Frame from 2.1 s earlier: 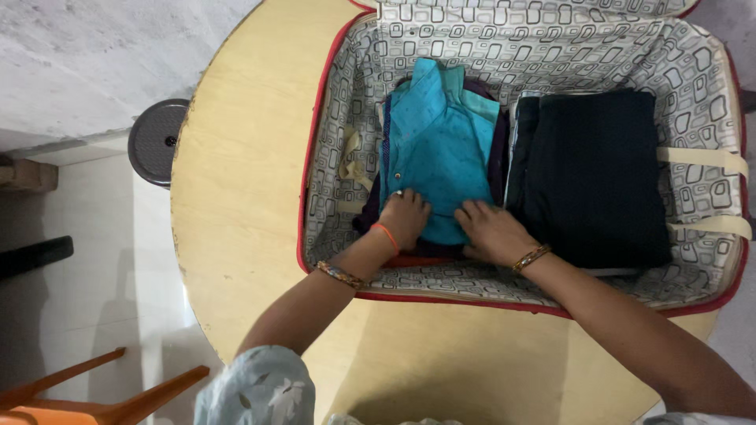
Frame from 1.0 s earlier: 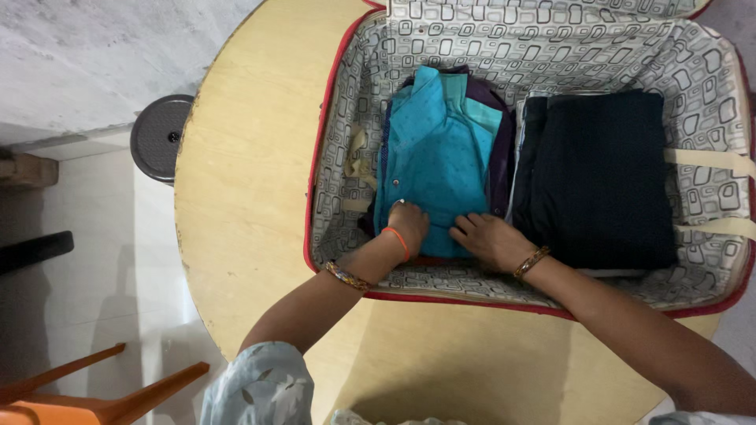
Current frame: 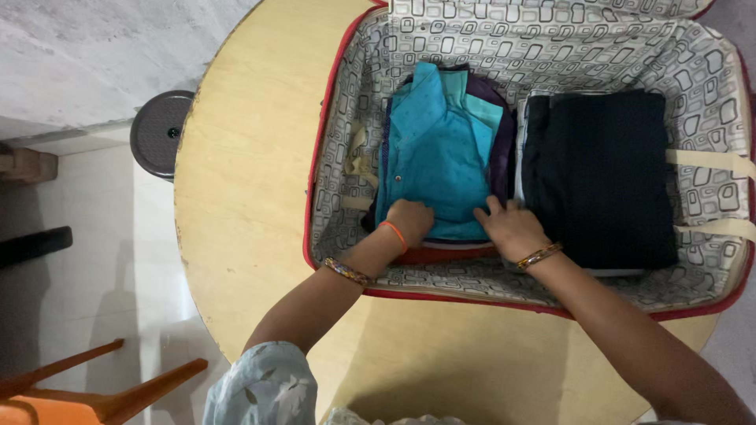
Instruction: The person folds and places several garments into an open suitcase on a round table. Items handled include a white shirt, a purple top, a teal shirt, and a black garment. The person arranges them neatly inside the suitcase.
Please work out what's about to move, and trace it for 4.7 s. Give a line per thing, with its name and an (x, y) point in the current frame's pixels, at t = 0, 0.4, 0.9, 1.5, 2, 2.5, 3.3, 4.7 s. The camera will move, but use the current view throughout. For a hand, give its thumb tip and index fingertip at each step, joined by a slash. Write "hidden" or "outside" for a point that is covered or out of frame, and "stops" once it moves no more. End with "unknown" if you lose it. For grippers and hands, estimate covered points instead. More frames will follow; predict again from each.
folded teal shirt: (438, 157) (439, 159) (439, 160) (439, 159) (441, 167) (439, 173) stops
left hand: (418, 238)/(421, 219) (420, 247)/(430, 223) (459, 243)/(480, 224) (458, 254)/(483, 234) (443, 186)/(445, 136) (430, 170)/(421, 125) (430, 171)/(420, 126) (437, 177)/(424, 121)
right hand: (494, 227)/(478, 211) (494, 223)/(488, 212) (504, 228)/(508, 224) (492, 238)/(505, 231) (473, 163)/(489, 127) (456, 130)/(493, 104) (490, 86)/(480, 92) (443, 116)/(446, 95)

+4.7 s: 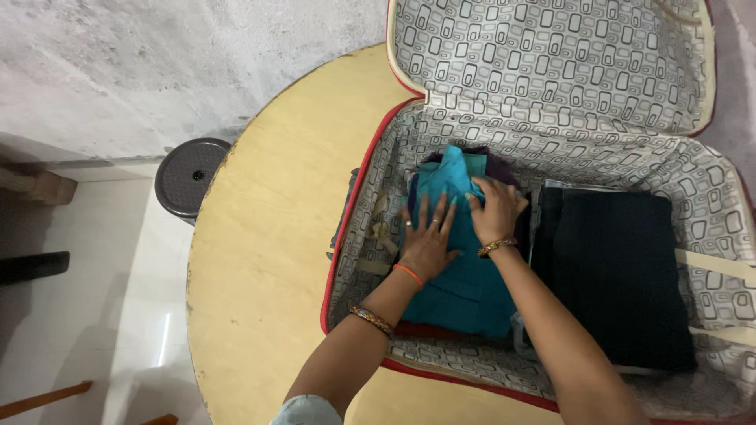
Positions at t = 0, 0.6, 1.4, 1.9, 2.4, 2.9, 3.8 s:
left hand: (460, 254)/(452, 200) (463, 276)/(456, 222) (455, 266)/(460, 218) (418, 243)/(413, 239) (419, 232)/(420, 222) (433, 201)/(402, 183) (443, 201)/(423, 167)
right hand: (469, 197)/(474, 179) (451, 227)/(459, 195) (475, 231)/(501, 197) (404, 319)/(388, 293) (403, 320)/(396, 295) (405, 325)/(392, 306) (418, 308)/(404, 284)

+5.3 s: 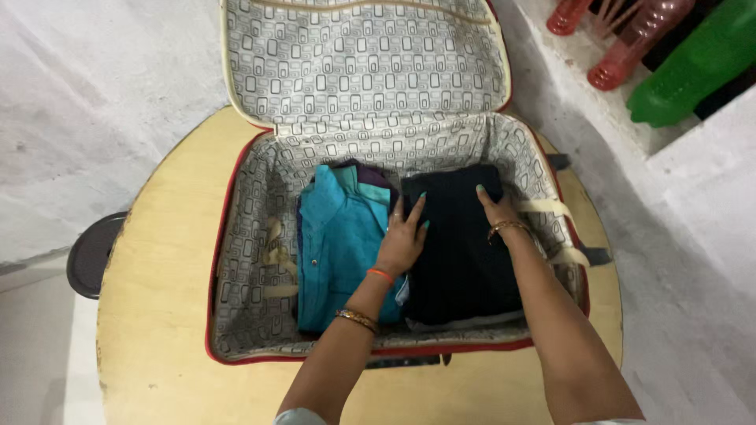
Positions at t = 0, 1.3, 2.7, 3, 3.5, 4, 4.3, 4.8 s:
left hand: (429, 228)/(422, 195) (411, 192)/(387, 197) (401, 270)/(407, 253) (433, 265)/(398, 256) (435, 256)/(408, 258) (419, 243)/(409, 213) (427, 238)/(435, 212) (413, 232)/(417, 196)
right hand: (476, 186)/(504, 191) (478, 199)/(491, 218) (473, 241)/(503, 254) (472, 243)/(504, 255) (477, 243)/(507, 251) (500, 223)/(506, 204) (495, 219)/(492, 197) (487, 215)/(491, 184)

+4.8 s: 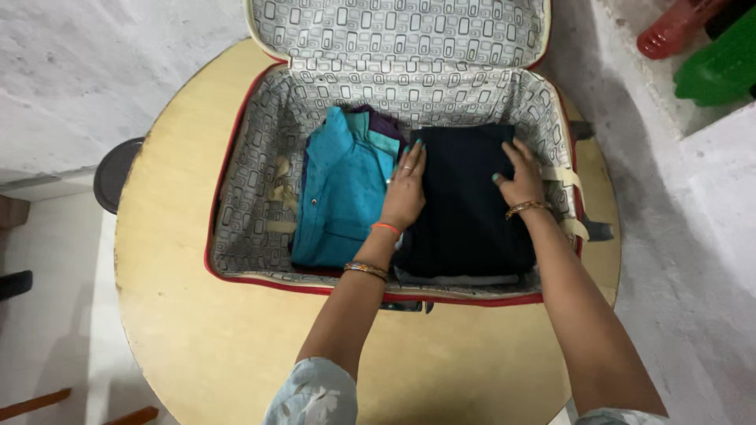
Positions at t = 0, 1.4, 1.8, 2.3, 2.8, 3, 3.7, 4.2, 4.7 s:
folded black garment: (465, 201) (467, 196) (470, 205) (468, 223) stops
left hand: (415, 183)/(424, 145) (406, 246)/(403, 247) (411, 232)/(406, 232) (357, 244)/(355, 262) (317, 247)/(324, 241) (319, 235)/(336, 256) (333, 217)/(336, 254) (337, 214)/(329, 254) (334, 217)/(329, 257)
right hand: (496, 176)/(504, 143) (537, 233)/(540, 232) (504, 244)/(514, 236) (378, 258)/(386, 254) (351, 239)/(356, 262) (359, 230)/(358, 274) (384, 218)/(374, 257) (369, 223)/(367, 264) (365, 223)/(365, 265)

